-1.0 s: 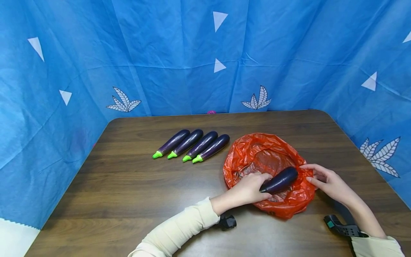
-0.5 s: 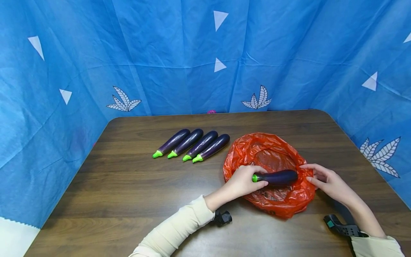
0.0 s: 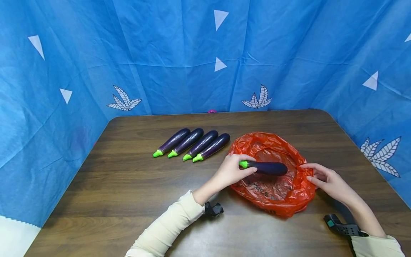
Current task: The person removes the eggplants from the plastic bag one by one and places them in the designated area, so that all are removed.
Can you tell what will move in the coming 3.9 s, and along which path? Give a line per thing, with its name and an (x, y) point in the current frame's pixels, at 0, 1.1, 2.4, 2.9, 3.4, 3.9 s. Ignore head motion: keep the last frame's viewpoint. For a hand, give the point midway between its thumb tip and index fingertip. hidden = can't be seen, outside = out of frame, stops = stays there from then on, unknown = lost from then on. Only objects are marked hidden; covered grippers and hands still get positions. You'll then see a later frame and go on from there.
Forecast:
purple eggplant with green stem: (264, 168) (180, 131) (160, 137) stops
left hand: (257, 167) (171, 133) (151, 141) (149, 146) stops

